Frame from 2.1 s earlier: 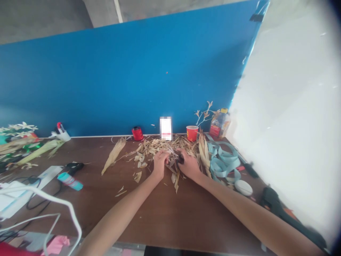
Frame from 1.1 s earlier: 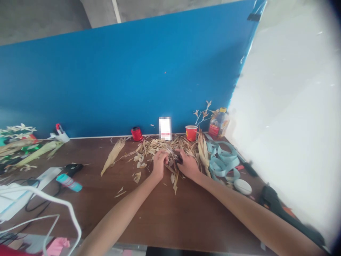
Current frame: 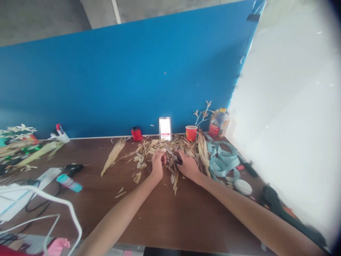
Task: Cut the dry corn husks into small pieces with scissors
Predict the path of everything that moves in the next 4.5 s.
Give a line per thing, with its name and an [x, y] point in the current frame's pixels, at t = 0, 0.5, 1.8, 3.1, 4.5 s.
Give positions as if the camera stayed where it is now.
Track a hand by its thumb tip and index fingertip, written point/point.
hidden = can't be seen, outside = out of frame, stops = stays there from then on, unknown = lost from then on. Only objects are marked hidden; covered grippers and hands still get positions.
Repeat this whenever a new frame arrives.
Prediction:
small dry corn husk piece: [166, 155] [165, 155] [165, 154] [163, 153] [161, 148]

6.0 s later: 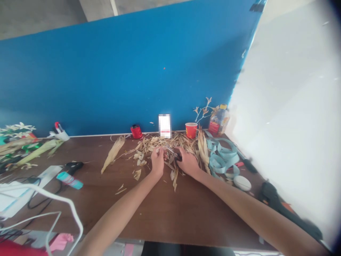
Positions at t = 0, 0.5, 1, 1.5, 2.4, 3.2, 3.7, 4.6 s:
small dry corn husk piece: [161, 149] [161, 149] [161, 149] [161, 148] [160, 147] [160, 147] [160, 147] [170, 151]
left hand: [163, 149]/[163, 149] [165, 149]/[164, 148] [166, 148]/[166, 151] [166, 148]/[166, 152] [164, 148]/[165, 152] [163, 148]/[164, 152] [164, 148]/[164, 152] [173, 153]/[171, 153]

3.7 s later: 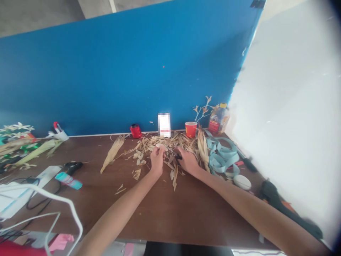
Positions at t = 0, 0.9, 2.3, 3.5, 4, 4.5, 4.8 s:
small dry corn husk piece: [160, 146] [169, 151] [166, 149] stops
left hand: [164, 147]/[164, 151] [173, 153]/[171, 153] [168, 149]/[168, 152] stops

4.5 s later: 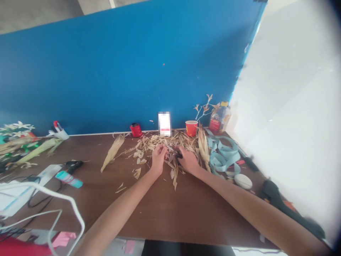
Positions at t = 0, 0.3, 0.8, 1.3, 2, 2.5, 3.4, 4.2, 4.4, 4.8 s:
small dry corn husk piece: [164, 147] [163, 147] [161, 147] [160, 147] [159, 146] [163, 146] [163, 147] [170, 153] [171, 157] [168, 176]
left hand: [167, 147]/[167, 149] [167, 147]/[167, 149] [164, 147]/[165, 149] [163, 146]/[164, 149] [161, 146]/[161, 149] [164, 147]/[165, 149] [166, 148]/[167, 152] [173, 151]/[176, 153] [174, 154]/[177, 157] [174, 156]/[178, 157]

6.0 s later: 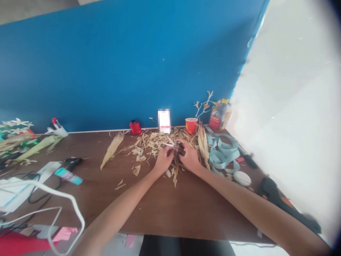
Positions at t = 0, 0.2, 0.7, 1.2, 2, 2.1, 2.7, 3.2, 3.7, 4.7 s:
small dry corn husk piece: [171, 147] [170, 149] [167, 146] [167, 146] [167, 146] [167, 146] [165, 145] stops
left hand: [173, 151]/[176, 152] [173, 151]/[175, 153] [169, 147]/[171, 148] [168, 147]/[169, 148] [168, 147]/[168, 149] [168, 147]/[168, 149] [167, 146]/[167, 148] stops
right hand: [182, 154]/[177, 140] [181, 154]/[176, 141] [180, 153]/[176, 145] [179, 154]/[175, 147] [179, 155]/[175, 149] [179, 155]/[175, 149] [179, 154]/[175, 150] [180, 155]/[175, 151] [180, 155]/[174, 150] [180, 153]/[176, 147]

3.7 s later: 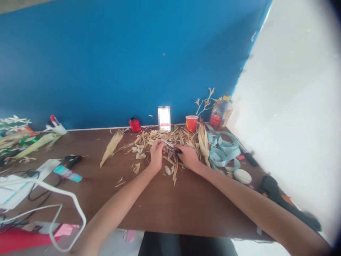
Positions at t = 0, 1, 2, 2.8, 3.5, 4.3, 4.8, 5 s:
small dry corn husk piece: [162, 143] [164, 143] [170, 146] [166, 143] [165, 143] [163, 144] stops
left hand: [164, 143]/[164, 144] [166, 143]/[166, 145] [174, 148]/[175, 148] [167, 143]/[168, 146] [166, 143]/[167, 147] [166, 143]/[167, 147] [164, 142]/[166, 147] [163, 142]/[165, 147]
right hand: [180, 153]/[174, 148] [181, 151]/[176, 145] [181, 151]/[176, 141] [179, 152]/[175, 147] stops

